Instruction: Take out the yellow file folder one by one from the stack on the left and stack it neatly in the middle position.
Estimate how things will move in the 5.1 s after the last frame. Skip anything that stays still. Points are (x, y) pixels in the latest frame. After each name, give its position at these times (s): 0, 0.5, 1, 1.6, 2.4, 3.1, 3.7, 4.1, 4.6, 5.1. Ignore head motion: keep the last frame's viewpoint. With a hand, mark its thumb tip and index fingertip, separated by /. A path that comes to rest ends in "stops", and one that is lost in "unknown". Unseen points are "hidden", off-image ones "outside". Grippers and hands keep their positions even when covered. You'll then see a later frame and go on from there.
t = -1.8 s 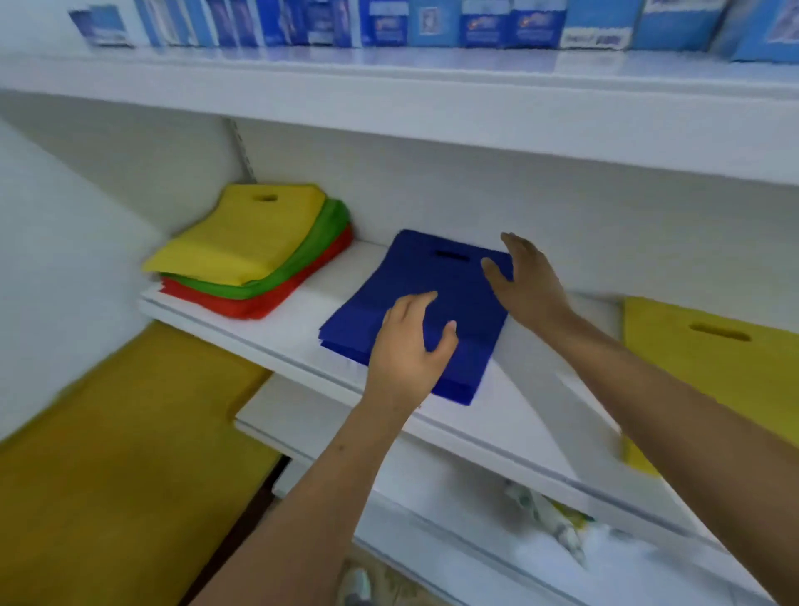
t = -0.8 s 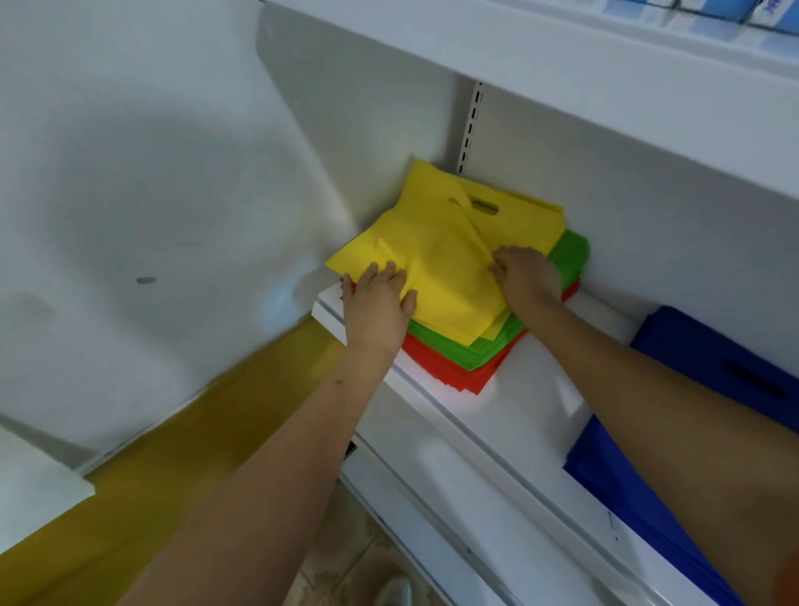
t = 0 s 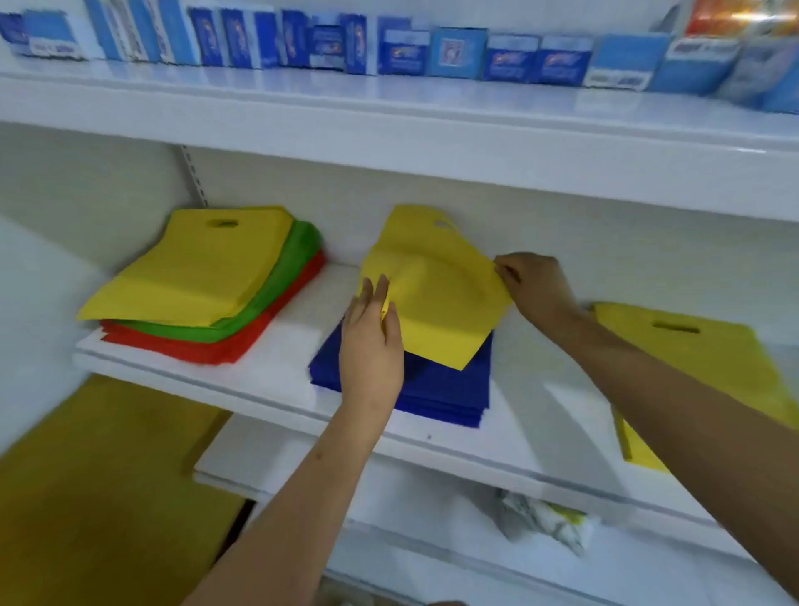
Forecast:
yellow handled bag: (432, 285) (681, 389) (673, 393) (676, 389) hidden hidden (688, 374) (688, 374) hidden hidden
yellow handled bag: (200, 266) (200, 266) (200, 266) (200, 266) (200, 266) (204, 280) (299, 275) (557, 326) (739, 408) (763, 415)
left hand: (390, 302)/(385, 274) (740, 461)/(680, 402) (738, 498)/(654, 395) (742, 487)/(662, 389) (236, 311)/(212, 289) (145, 308)/(144, 297) (226, 289)/(227, 268) (507, 348)/(503, 313) (726, 484)/(657, 401) (719, 486)/(653, 392)
right hand: (502, 270)/(503, 281) (765, 365)/(744, 348) (780, 385)/outside (762, 404)/(767, 392) (291, 266)/(308, 236) (246, 252)/(257, 263) (366, 242)/(365, 253) (645, 309)/(633, 303) (763, 379)/(761, 353) (766, 377)/(772, 370)

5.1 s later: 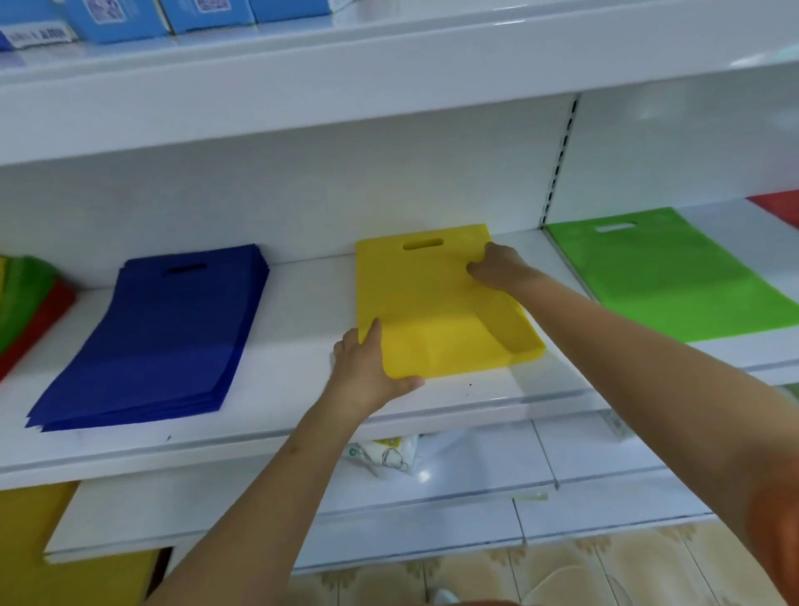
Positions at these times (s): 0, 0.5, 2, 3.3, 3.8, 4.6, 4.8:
yellow handled bag: (437, 304) (398, 290) hidden hidden hidden hidden hidden
yellow handled bag: outside outside outside (441, 305) (441, 307) (373, 274) (373, 274)
left hand: (423, 376)/(375, 314) (197, 336)/(173, 313) outside (425, 347)/(399, 329) (435, 379)/(394, 323) (57, 380)/(21, 359) outside
right hand: (472, 266)/(485, 257) (239, 244)/(256, 213) outside (479, 255)/(469, 241) (473, 250)/(472, 242) (105, 281)/(111, 248) outside

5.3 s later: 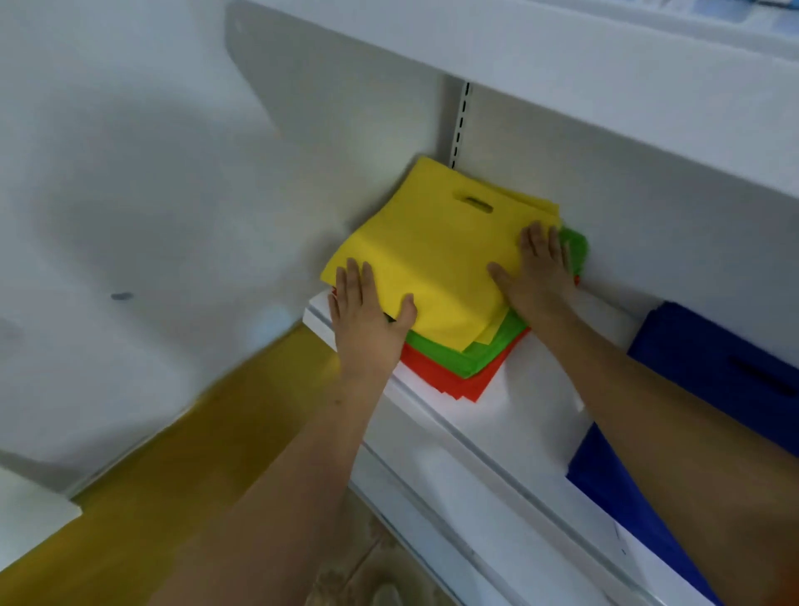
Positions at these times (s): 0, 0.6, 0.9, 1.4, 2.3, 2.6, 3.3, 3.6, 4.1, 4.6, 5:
yellow handled bag: (434, 254) (464, 287) (605, 324) outside outside outside stops
yellow handled bag: hidden (395, 224) (395, 224) (395, 224) (395, 224) (395, 224) (395, 224) (395, 224) (436, 266) (631, 344) outside
left hand: (408, 295)/(365, 270) (421, 302)/(412, 271) (582, 363)/(567, 322) outside outside outside (455, 319)/(425, 285) (404, 291)/(356, 260) (398, 296)/(398, 276) (675, 409)/(669, 364) outside
right hand: (492, 264)/(528, 230) (560, 291)/(545, 304) (782, 355)/(763, 330) outside outside outside (540, 280)/(575, 225) (487, 267)/(525, 230) (524, 266)/(522, 283) outside outside

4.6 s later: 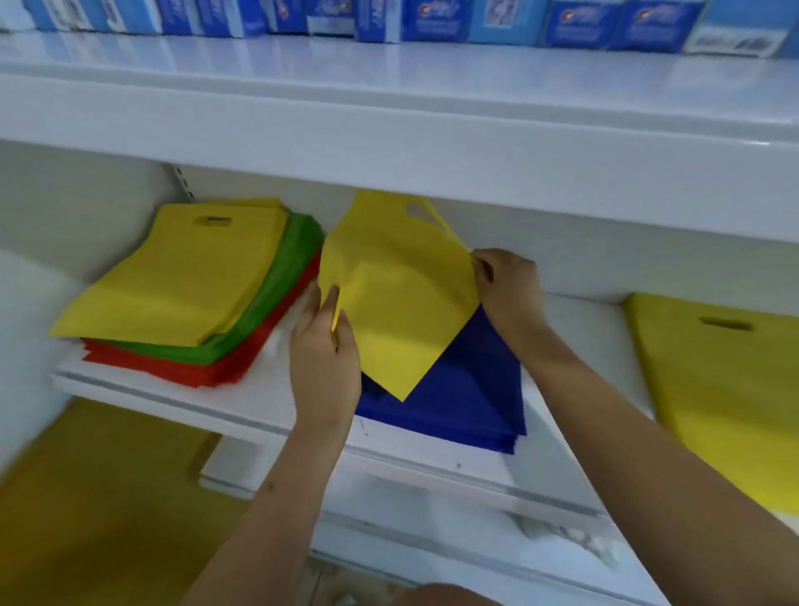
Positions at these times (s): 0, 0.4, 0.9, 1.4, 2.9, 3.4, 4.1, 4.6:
yellow handled bag: (399, 287) (589, 335) (712, 398) (728, 404) hidden hidden outside hidden
yellow handled bag: (185, 272) (185, 272) (185, 272) (185, 272) (155, 283) (251, 255) (798, 386) outside
left hand: (341, 312)/(336, 283) (625, 388)/(610, 346) outside/(714, 409) outside/(715, 409) (154, 312)/(146, 302) (221, 295)/(198, 273) (721, 427)/(682, 387) outside/(770, 463)
right hand: (486, 267)/(485, 286) (749, 342)/(733, 342) outside outside (247, 258)/(244, 249) (340, 229)/(342, 246) outside (788, 357)/(776, 325)

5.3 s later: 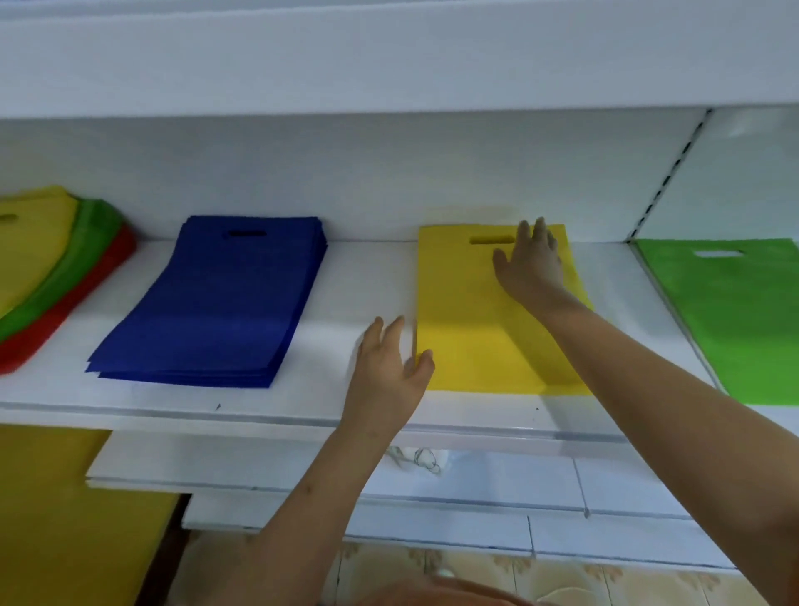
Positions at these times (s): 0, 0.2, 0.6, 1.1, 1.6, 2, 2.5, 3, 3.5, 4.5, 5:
yellow handled bag: (27, 244) (27, 244) (27, 244) (27, 244) outside outside (353, 275) (512, 312) (505, 312) hidden hidden
left hand: (426, 349)/(400, 314) (330, 338)/(305, 305) (18, 347)/outside outside outside outside (281, 289)/(283, 275) (473, 363)/(457, 331) (479, 387)/(445, 318) outside outside
right hand: (500, 250)/(530, 221) (385, 238)/(408, 205) (119, 248)/(140, 207) outside/(16, 204) (15, 262)/(40, 266) (102, 227)/(107, 251) (447, 244)/(447, 239) (587, 263)/(576, 240) (541, 272)/(555, 241) (20, 263)/(39, 212) (15, 274)/(49, 222)

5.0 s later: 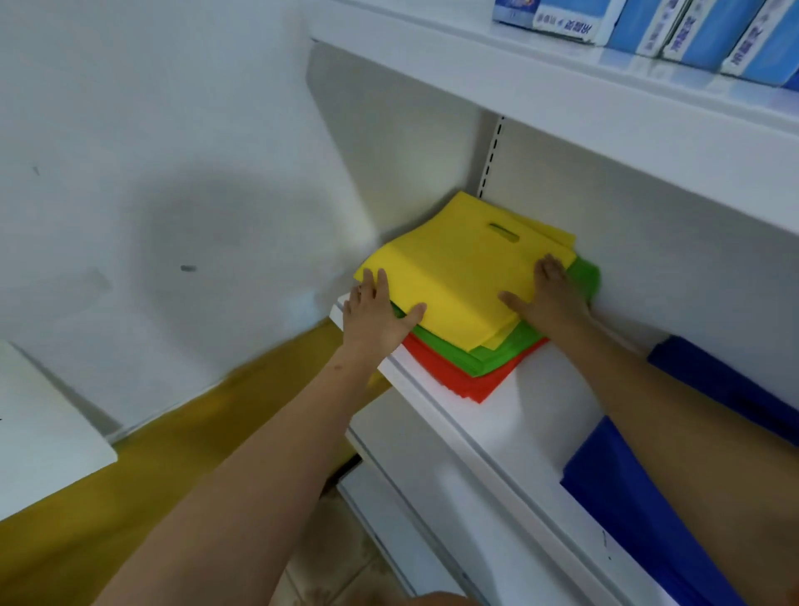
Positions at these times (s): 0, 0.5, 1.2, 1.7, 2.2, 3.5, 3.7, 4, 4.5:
yellow handled bag: (462, 269) (451, 273) outside outside outside hidden hidden hidden outside
yellow handled bag: hidden hidden (484, 255) (484, 255) (484, 255) (484, 255) (484, 255) (457, 277) (532, 313)
left hand: (423, 304)/(378, 267) (423, 303)/(419, 289) outside outside outside (479, 307)/(477, 284) (433, 291)/(406, 254) (426, 293)/(417, 276) (529, 333)/(519, 302)
right hand: (501, 293)/(544, 259) (517, 288)/(521, 292) outside outside outside (557, 298)/(591, 267) (502, 292)/(542, 253) (497, 287)/(507, 280) (631, 325)/(630, 309)

